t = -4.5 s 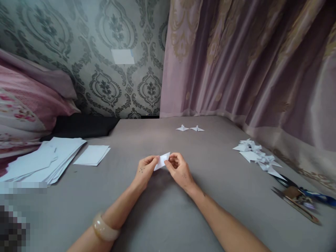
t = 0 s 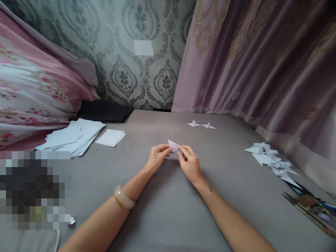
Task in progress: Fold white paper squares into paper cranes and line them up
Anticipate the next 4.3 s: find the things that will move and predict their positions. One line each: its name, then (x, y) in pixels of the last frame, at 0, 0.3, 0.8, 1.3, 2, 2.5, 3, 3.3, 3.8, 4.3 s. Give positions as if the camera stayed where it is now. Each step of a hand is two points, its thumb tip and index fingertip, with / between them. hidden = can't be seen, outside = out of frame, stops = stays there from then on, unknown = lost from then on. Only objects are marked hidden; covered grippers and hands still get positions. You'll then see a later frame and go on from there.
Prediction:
white partly folded paper crane: (173, 146) (176, 150) (179, 151) (176, 152) (175, 154) (174, 154) (174, 155) (173, 158) (172, 161) (175, 158)
left hand: (173, 149)/(174, 148) (177, 152)/(178, 150) (178, 153)/(179, 151) (176, 152)/(176, 152) (178, 153)/(175, 150) (176, 152)/(176, 153) (177, 151)/(176, 153) (177, 152)/(176, 155) (171, 145)/(171, 148) (173, 155)/(171, 152)
right hand: (180, 152)/(176, 146) (179, 151)/(177, 150) (181, 149)/(178, 150) (178, 152)/(177, 150) (175, 154)/(173, 151) (176, 152)/(176, 149) (176, 153)/(176, 153) (175, 156)/(176, 157) (174, 158)/(176, 160) (177, 155)/(177, 155)

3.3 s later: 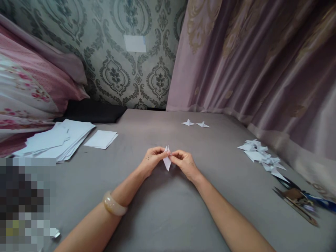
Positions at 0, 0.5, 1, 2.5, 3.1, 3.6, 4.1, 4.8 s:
left hand: (171, 152)/(170, 155) (165, 146)/(165, 148) (167, 155)/(166, 152) (166, 158)/(166, 161) (166, 158)/(165, 161) (166, 164)/(169, 165) (164, 165)/(165, 169) (168, 163)/(166, 161)
right hand: (169, 156)/(170, 157) (168, 159)/(170, 161) (172, 155)/(172, 155) (173, 159)/(171, 161) (172, 158)/(172, 162) (174, 162)/(169, 162) (179, 165)/(173, 166) (173, 163)/(164, 159)

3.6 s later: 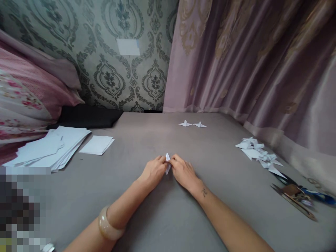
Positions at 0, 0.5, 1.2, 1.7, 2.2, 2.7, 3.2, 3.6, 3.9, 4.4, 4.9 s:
white partly folded paper crane: (167, 164) (167, 164) (165, 160) (163, 155) (169, 160) (165, 165) (166, 164) (165, 161) stops
left hand: (164, 166)/(167, 168) (162, 168)/(163, 171) (166, 165)/(165, 164) (162, 154)/(163, 155) (166, 156)/(168, 161) (162, 161)/(162, 163) (159, 168)/(164, 163) (162, 163)/(163, 164) stops
right hand: (173, 164)/(168, 164) (178, 167)/(172, 168) (171, 166)/(162, 162) (174, 156)/(173, 153) (170, 156)/(171, 156) (170, 163)/(166, 161) (173, 168)/(166, 164) (170, 162)/(168, 165) stops

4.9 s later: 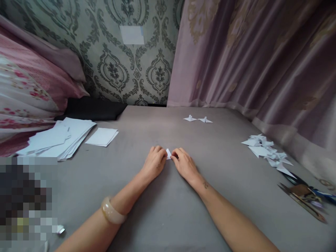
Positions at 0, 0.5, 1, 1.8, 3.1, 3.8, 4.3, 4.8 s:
left hand: (165, 157)/(167, 158) (165, 168)/(166, 170) (160, 155)/(164, 156) (164, 157)/(166, 158) (167, 155)/(169, 155) (166, 156)/(168, 156) (153, 151)/(157, 144) (169, 160)/(170, 153)
right hand: (173, 156)/(170, 157) (176, 163)/(169, 160) (179, 155)/(173, 152) (176, 160)/(170, 161) (172, 156)/(169, 156) (171, 157)/(170, 158) (181, 153)/(177, 151) (178, 153)/(176, 150)

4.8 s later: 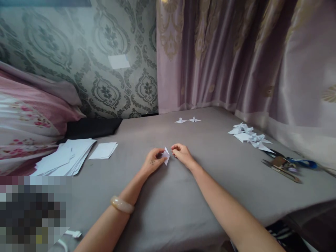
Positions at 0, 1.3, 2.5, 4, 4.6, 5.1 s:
right hand: (173, 151)/(171, 149) (167, 149)/(167, 154) (166, 152)/(170, 153) unknown

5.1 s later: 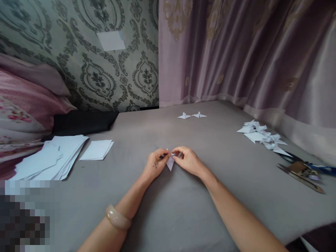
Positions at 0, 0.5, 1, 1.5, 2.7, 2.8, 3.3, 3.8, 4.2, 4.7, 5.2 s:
left hand: (170, 155)/(172, 156) (170, 155)/(172, 155) (170, 156)/(171, 156) (165, 158)/(165, 155) (164, 160)/(165, 155) (165, 161)/(165, 155) (166, 158)/(168, 158) (167, 157)/(169, 158) (167, 157)/(169, 158) stops
right hand: (174, 157)/(172, 154) (175, 155)/(172, 156) (175, 155)/(173, 157) (180, 153)/(177, 153) (171, 161)/(172, 160) (172, 160)/(172, 161) (173, 157)/(170, 156) (172, 157)/(168, 157) (170, 157)/(168, 158) (170, 155)/(169, 158) (171, 156)/(172, 159)

